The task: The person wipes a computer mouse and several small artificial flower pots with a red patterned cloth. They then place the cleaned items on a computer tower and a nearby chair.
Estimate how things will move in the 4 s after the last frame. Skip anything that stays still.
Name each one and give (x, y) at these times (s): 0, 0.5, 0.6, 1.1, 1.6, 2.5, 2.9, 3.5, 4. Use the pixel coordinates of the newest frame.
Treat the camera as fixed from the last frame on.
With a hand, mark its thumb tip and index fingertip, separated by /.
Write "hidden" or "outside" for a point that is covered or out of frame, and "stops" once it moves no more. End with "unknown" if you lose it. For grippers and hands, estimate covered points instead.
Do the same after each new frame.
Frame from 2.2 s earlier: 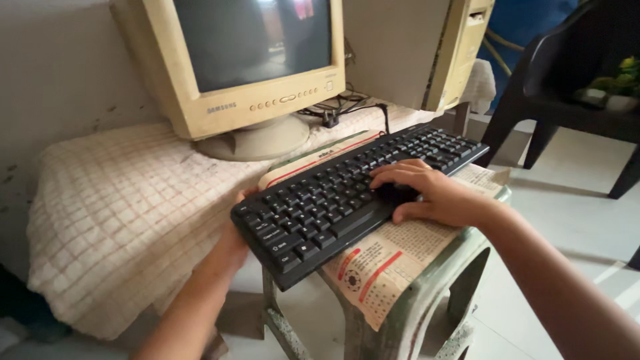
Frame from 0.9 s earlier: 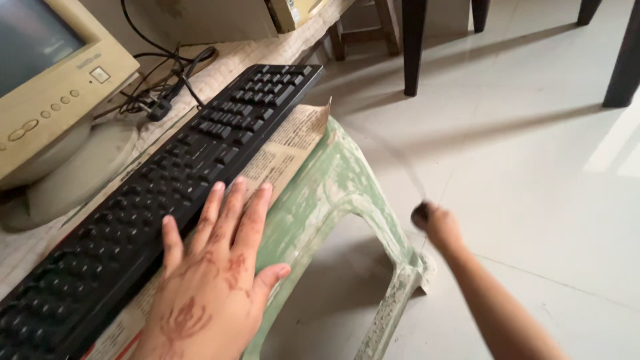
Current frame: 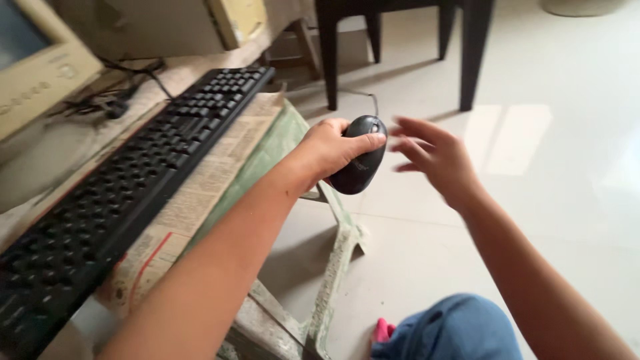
black wired computer mouse: (358, 155) (365, 85) (353, 57) (268, 37) (192, 19) (181, 49) (176, 61) (182, 85) (194, 70)
red patterned cloth: hidden hidden (639, 346) (248, 56) (246, 75) (227, 110) (318, 120) (251, 116) (253, 130)
left hand: (384, 136)/(370, 139) (372, 50)/(357, 67) (357, 18)/(348, 35) outside outside (161, 23)/(191, 15) (132, 19)/(171, 4) (174, 49)/(188, 24) (161, 32)/(196, 39)
right hand: (407, 147)/(404, 128) (571, 305)/(592, 287) (583, 300)/(604, 279) (261, 61)/outside outside (208, 85)/(197, 62) (316, 105)/(317, 101) (229, 84)/(234, 73) (218, 94)/(232, 92)

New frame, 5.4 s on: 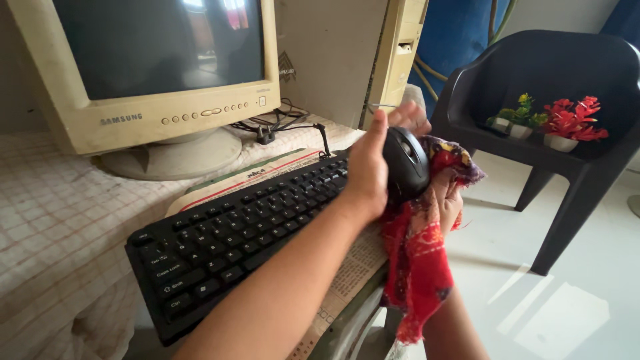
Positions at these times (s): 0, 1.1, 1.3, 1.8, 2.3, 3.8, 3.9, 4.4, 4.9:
black wired computer mouse: (404, 163) (391, 149) (422, 157) (428, 202) hidden (391, 127) (385, 125) (405, 143) (407, 142)
red patterned cloth: (425, 230) (419, 205) (444, 215) (455, 254) (458, 238) (428, 225) (421, 221) (460, 203) (429, 194)
left hand: (375, 111)/(411, 106) (344, 100)/(397, 103) (409, 116)/(384, 142) (423, 229)/(412, 188) (419, 214)/(431, 180) (388, 127)/(396, 126) (378, 119)/(388, 122) (404, 137)/(401, 119) (404, 135)/(414, 124)
right hand: (448, 172)/(433, 163) (395, 180)/(396, 180) (433, 187)/(454, 169) (454, 221)/(454, 217) (428, 219)/(434, 193) (410, 202)/(432, 163) (398, 212)/(418, 171) (436, 202)/(457, 160) (433, 154)/(438, 142)

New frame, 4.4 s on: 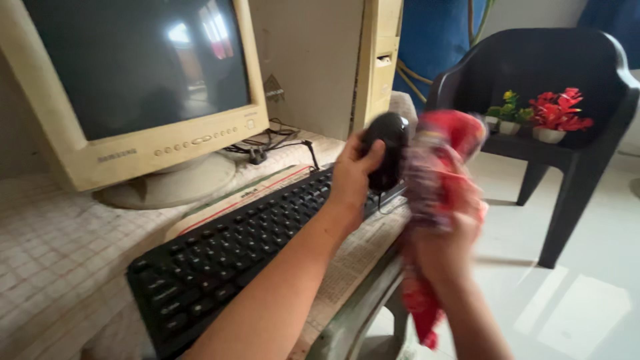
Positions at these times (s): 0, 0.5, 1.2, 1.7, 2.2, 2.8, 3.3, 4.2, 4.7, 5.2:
black wired computer mouse: (385, 148) (386, 147) (367, 138) (352, 131) (365, 146) (333, 133) (302, 157) (288, 200) (295, 197) (284, 196)
red patterned cloth: (440, 200) (414, 194) (423, 178) (391, 229) (453, 183) (441, 243) (482, 245) (414, 244) (409, 241) (413, 246)
left hand: (382, 143)/(380, 126) (381, 142)/(391, 129) (377, 142)/(404, 139) (325, 108)/(365, 114) (344, 120)/(350, 122) (298, 109)/(311, 104) (281, 139)/(246, 132) (278, 217)/(238, 191) (300, 214)/(282, 179) (298, 199)/(268, 167)
right hand: (418, 201)/(431, 160) (412, 155)/(416, 144) (397, 152)/(414, 109) (372, 246)/(369, 202) (427, 193)/(438, 166) (439, 232)/(448, 208) (464, 246)/(499, 207) (367, 230)/(355, 185) (359, 234)/(369, 195) (385, 223)/(390, 192)

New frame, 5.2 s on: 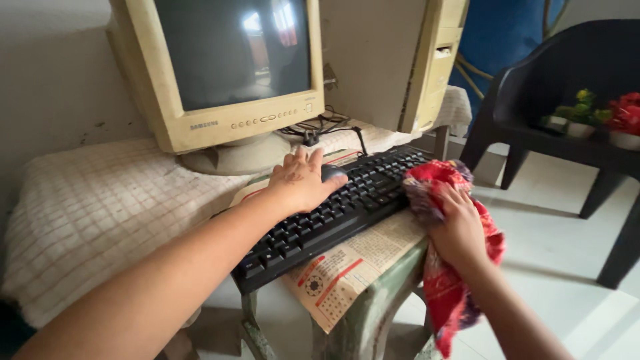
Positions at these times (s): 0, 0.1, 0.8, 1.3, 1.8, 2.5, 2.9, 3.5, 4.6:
black wired computer mouse: (330, 176) (331, 172) (323, 183) (293, 148) (313, 158) (371, 191) hidden hidden hidden
red patterned cloth: (450, 235) (456, 239) (467, 272) (536, 235) (538, 238) outside outside outside outside
left hand: (343, 180)/(317, 149) (352, 174)/(328, 141) (348, 163)/(342, 154) (291, 155)/(282, 141) (340, 159)/(317, 131) outside outside outside outside
right hand: (423, 211)/(432, 182) (445, 232)/(443, 212) (465, 269)/(451, 218) (504, 235)/(527, 180) (528, 216)/(541, 170) outside outside outside outside

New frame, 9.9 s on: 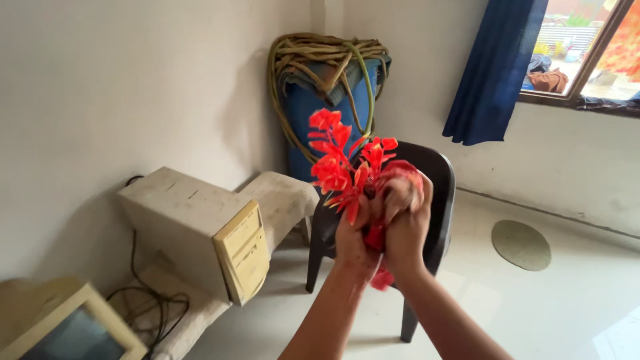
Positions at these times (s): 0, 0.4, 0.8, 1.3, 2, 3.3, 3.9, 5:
red patterned cloth: (395, 205) (444, 271) (337, 356) outside (328, 356) hidden hidden hidden
red artificial flowers in white pot: (352, 175) (394, 215) (286, 272) (182, 334) outside hidden hidden hidden
left hand: (355, 198)/(373, 193) (379, 241)/(408, 235) (334, 321)/(326, 280) (69, 349)/(29, 291) outside/(115, 322) unknown
right hand: (395, 199)/(403, 177) (455, 253)/(446, 223) (342, 343)/(365, 304) outside outside/(274, 356) unknown

